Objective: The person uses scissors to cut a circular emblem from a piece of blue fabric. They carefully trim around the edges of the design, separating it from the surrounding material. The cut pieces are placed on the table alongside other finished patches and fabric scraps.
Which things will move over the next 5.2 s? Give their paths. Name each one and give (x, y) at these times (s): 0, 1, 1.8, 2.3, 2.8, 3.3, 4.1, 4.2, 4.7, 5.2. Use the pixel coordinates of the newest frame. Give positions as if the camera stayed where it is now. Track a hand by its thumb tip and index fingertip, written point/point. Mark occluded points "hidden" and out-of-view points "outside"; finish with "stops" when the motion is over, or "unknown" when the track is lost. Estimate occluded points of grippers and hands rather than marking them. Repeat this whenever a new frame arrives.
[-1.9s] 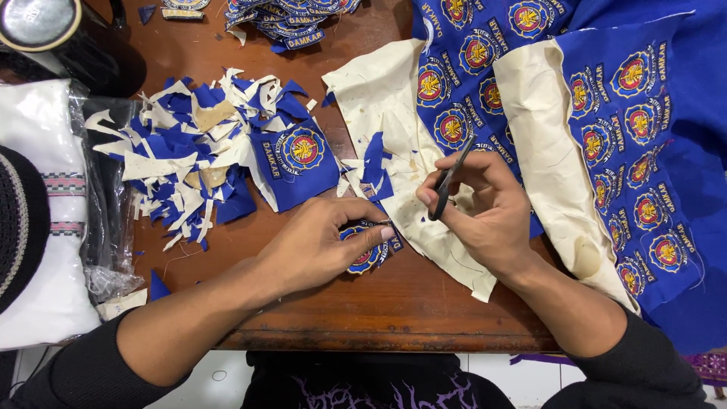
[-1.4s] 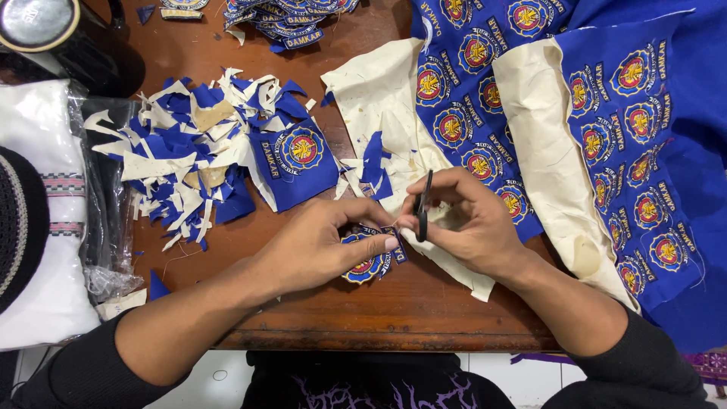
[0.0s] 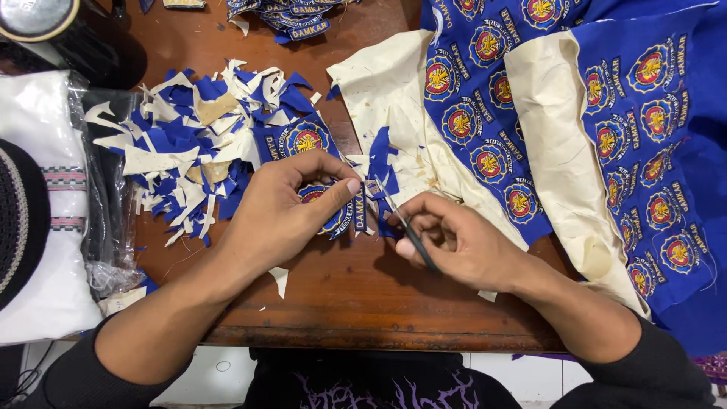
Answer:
black-handled scissors: (403, 225) (401, 237) (402, 230) (422, 209) (410, 211) (407, 214) (404, 212) (404, 212) (407, 214) (415, 210)
round blue emblem patch: (335, 209) (346, 217) (348, 214) (358, 208) (347, 217) (346, 222) (345, 222) (345, 222) (348, 227) (351, 228)
left hand: (353, 180)/(359, 175) (366, 186)/(368, 182) (366, 184)/(365, 177) (376, 194)/(372, 175) (369, 199)/(368, 194) (371, 199)/(377, 191) (369, 203)/(379, 194) stops
right hand: (397, 246)/(390, 224) (401, 265)/(386, 245) (399, 259)/(388, 237) (410, 241)/(418, 190) (408, 240)/(411, 194) (406, 241)/(411, 199) (411, 236)/(411, 196) (413, 234)/(412, 196) (412, 231)/(408, 198) (417, 227)/(412, 197)

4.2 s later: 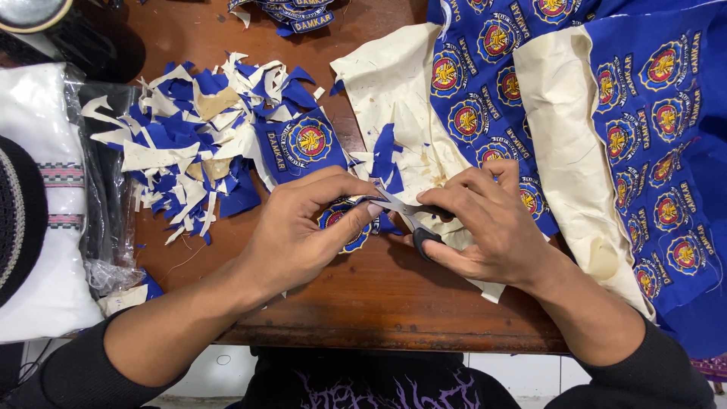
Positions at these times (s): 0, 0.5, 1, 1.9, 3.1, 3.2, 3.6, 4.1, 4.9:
black-handled scissors: (409, 212) (411, 215) (419, 210) (424, 220) (410, 230) (409, 226) (412, 220) (436, 198) (421, 215)
round blue emblem patch: (349, 223) (352, 227) (354, 228) (377, 258) (381, 265) (381, 262) (374, 249) (380, 248) (369, 230)
left hand: (375, 203)/(385, 194) (379, 204)/(388, 197) (378, 204)/(386, 196) (388, 231)/(391, 231) (392, 235)/(402, 237) (391, 234)/(400, 236) (382, 220)/(391, 217) (388, 221)/(394, 217) (373, 201)/(383, 194)
right hand: (417, 235)/(417, 195) (416, 231)/(413, 198) (421, 227)/(417, 196) (414, 237)/(416, 195) (411, 239)/(407, 206) (414, 234)/(412, 203) (418, 231)/(415, 199) (427, 211)/(434, 178) (418, 227)/(417, 193)

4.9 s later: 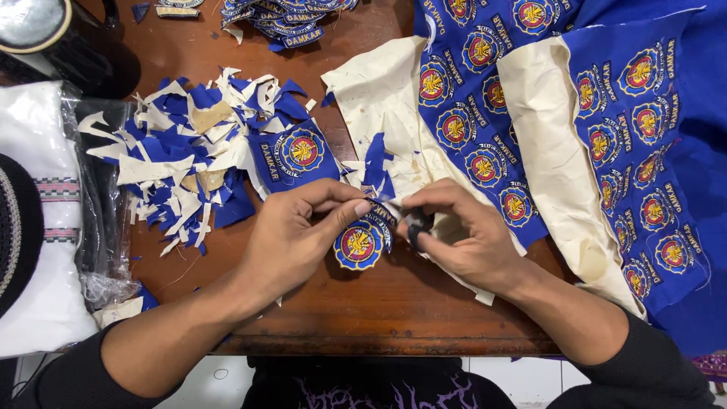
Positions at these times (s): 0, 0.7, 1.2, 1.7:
round blue emblem patch: (361, 236) (360, 253) (361, 268) (358, 259)
left hand: (364, 208)/(374, 201) (387, 233)/(392, 225) (393, 249)/(395, 244) (384, 236)/(390, 232)
right hand: (409, 232)/(407, 199) (401, 244)/(401, 210) (397, 249)/(400, 210) (406, 233)/(409, 198)

